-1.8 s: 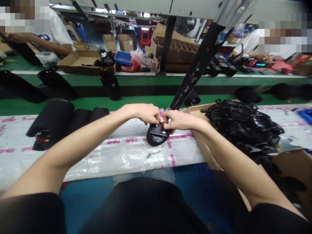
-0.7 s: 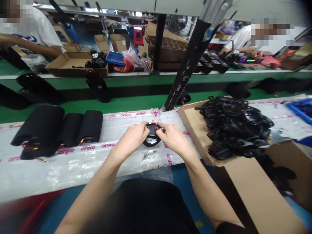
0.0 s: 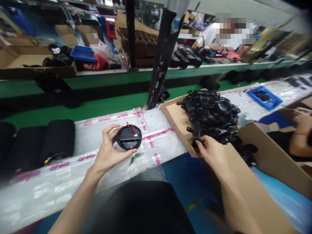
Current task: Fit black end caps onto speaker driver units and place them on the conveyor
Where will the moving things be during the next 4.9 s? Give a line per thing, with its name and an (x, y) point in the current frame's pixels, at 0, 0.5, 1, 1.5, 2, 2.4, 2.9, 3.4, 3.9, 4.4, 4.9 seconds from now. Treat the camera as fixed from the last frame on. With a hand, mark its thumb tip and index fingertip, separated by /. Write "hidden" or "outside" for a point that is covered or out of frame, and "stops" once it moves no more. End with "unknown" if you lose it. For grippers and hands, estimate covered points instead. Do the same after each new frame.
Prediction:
black cylindrical speaker unit: (129, 138) (115, 142) (119, 139) (117, 143) (116, 143) (113, 145) (113, 146) (111, 145) (104, 149) (111, 151) (115, 147)
black end cap with strap: (198, 142) (143, 148) (145, 135) (133, 125) (129, 126) (122, 130) (122, 128) (115, 136) (107, 144) (108, 151) (113, 144)
left hand: (136, 150)/(119, 127) (119, 135)/(123, 132) (137, 130)/(133, 129) (131, 129)/(130, 130) (130, 129)/(132, 132) (127, 130)/(130, 130) (125, 133)/(128, 132) (122, 134)/(124, 135) (105, 136)/(116, 129) (110, 146)/(117, 137) (109, 147)/(116, 140)
right hand: (198, 141)/(199, 144) (156, 152)/(149, 146) (151, 135)/(142, 125) (145, 128)/(139, 108) (141, 134)/(138, 110) (137, 137)/(133, 113) (138, 135)/(135, 112) (130, 146)/(131, 115) (124, 153)/(122, 122) (133, 146)/(136, 130) (134, 154)/(134, 140)

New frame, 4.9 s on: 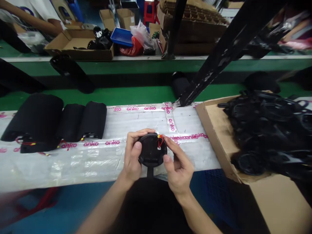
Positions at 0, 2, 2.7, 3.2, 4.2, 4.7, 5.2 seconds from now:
black cylindrical speaker unit: (152, 151) (127, 107) (106, 74) stops
black end cap with strap: (152, 149) (123, 94) (97, 56) stops
black cylindrical speaker unit: (180, 84) hidden (169, 138) (168, 141) (160, 136) stops
left hand: (139, 144)/(146, 137) (142, 114)/(128, 98) (136, 95)/(131, 89) (164, 149)/(158, 124) (156, 119)/(164, 123) (158, 113)/(153, 117) (159, 119)/(158, 117)

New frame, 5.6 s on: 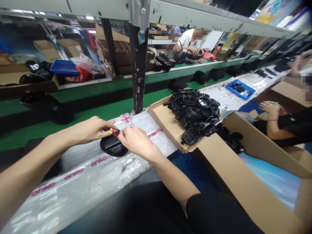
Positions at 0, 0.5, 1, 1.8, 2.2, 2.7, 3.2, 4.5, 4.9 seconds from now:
black cylindrical speaker unit: (115, 143) (114, 143) (117, 143) (116, 143) (118, 144) (117, 144) (115, 145) (122, 144) (120, 149)
black end cap with strap: hidden (183, 139) (163, 138) (145, 127) (142, 125) (139, 129) (137, 132) (125, 142) (123, 147)
left hand: (116, 133)/(119, 134) (101, 139)/(98, 139) (119, 137)/(120, 137) (121, 135)/(116, 134) (120, 136)/(121, 134) (119, 137)/(122, 136) (117, 140)/(120, 138) (102, 142)/(110, 135) (99, 147)/(109, 139)
right hand: (120, 133)/(122, 140) (176, 130)/(178, 136) (160, 145)/(164, 144) (146, 124)/(134, 123) (136, 131)/(130, 114) (132, 137)/(126, 119) (124, 145)/(125, 122) (125, 138)/(126, 128) (126, 145)/(125, 138)

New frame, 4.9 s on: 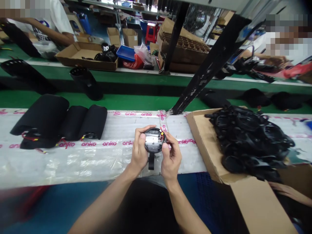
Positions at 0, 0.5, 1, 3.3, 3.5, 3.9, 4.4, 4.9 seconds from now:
black cylindrical speaker unit: (154, 142) (159, 137) (157, 138) (127, 77) stops
black end cap with strap: (154, 140) (160, 135) (158, 136) (126, 64) stops
black cylindrical speaker unit: (214, 99) (214, 99) (214, 99) (214, 99) (214, 99) (209, 91) (166, 154) (154, 144)
left hand: (143, 133)/(150, 129) (147, 129)/(154, 126) (146, 131)/(150, 128) (137, 92)/(129, 87) (144, 112)/(142, 108) (142, 153)/(147, 145) (178, 159)/(177, 126) (153, 154)/(150, 127)
right hand: (165, 142)/(164, 134) (166, 138)/(166, 131) (167, 138)/(166, 131) (203, 118)/(197, 117) unknown

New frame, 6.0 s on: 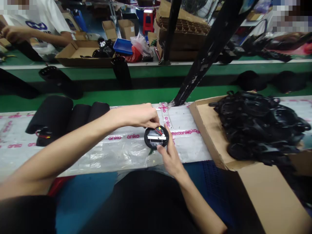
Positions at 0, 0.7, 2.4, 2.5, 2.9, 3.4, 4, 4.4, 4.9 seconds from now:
black end cap with strap: (238, 151) (238, 151) (232, 142) (222, 141) (175, 139) (182, 133) (178, 126) (178, 128) (177, 131)
left hand: (161, 127)/(154, 131) (158, 127)/(156, 129) (158, 148)/(146, 132) (159, 148)/(147, 132) (159, 134)/(157, 132) (164, 133)/(163, 131) (167, 135)/(167, 133) (167, 135)/(168, 134) (165, 134)/(165, 135)
right hand: (160, 142)/(165, 125) (165, 132)/(163, 141) (219, 149)/(221, 150) (215, 150)/(217, 149) (178, 145)/(183, 132) (187, 133)/(178, 120) (181, 124)/(173, 111) (180, 137)/(174, 112) (177, 143)/(173, 116)

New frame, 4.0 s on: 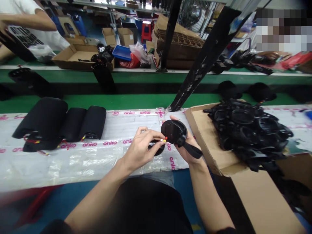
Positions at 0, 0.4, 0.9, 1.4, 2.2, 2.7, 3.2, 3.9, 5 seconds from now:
black cylindrical speaker unit: (156, 146) (156, 146) (156, 143) (156, 145) (154, 143) (154, 143) (146, 144) (152, 146) (151, 144)
black end cap with strap: (174, 132) (176, 134) (174, 137) (171, 137) (166, 139) (166, 139) (148, 143) stops
left hand: (164, 141)/(164, 139) (164, 141)/(165, 140) (162, 139)/(162, 141) (164, 145)/(167, 143) (162, 143)/(162, 141) (160, 140)/(160, 138) (142, 130)/(151, 126) (141, 137)/(145, 136) (140, 134)/(153, 127)
right hand: (177, 130)/(169, 116) (177, 143)/(171, 118) (173, 148)/(169, 122) (170, 145)/(172, 121) (171, 147)/(173, 123) (169, 151)/(174, 123) (160, 153)/(154, 129) (164, 143)/(162, 139) (159, 155)/(163, 135)

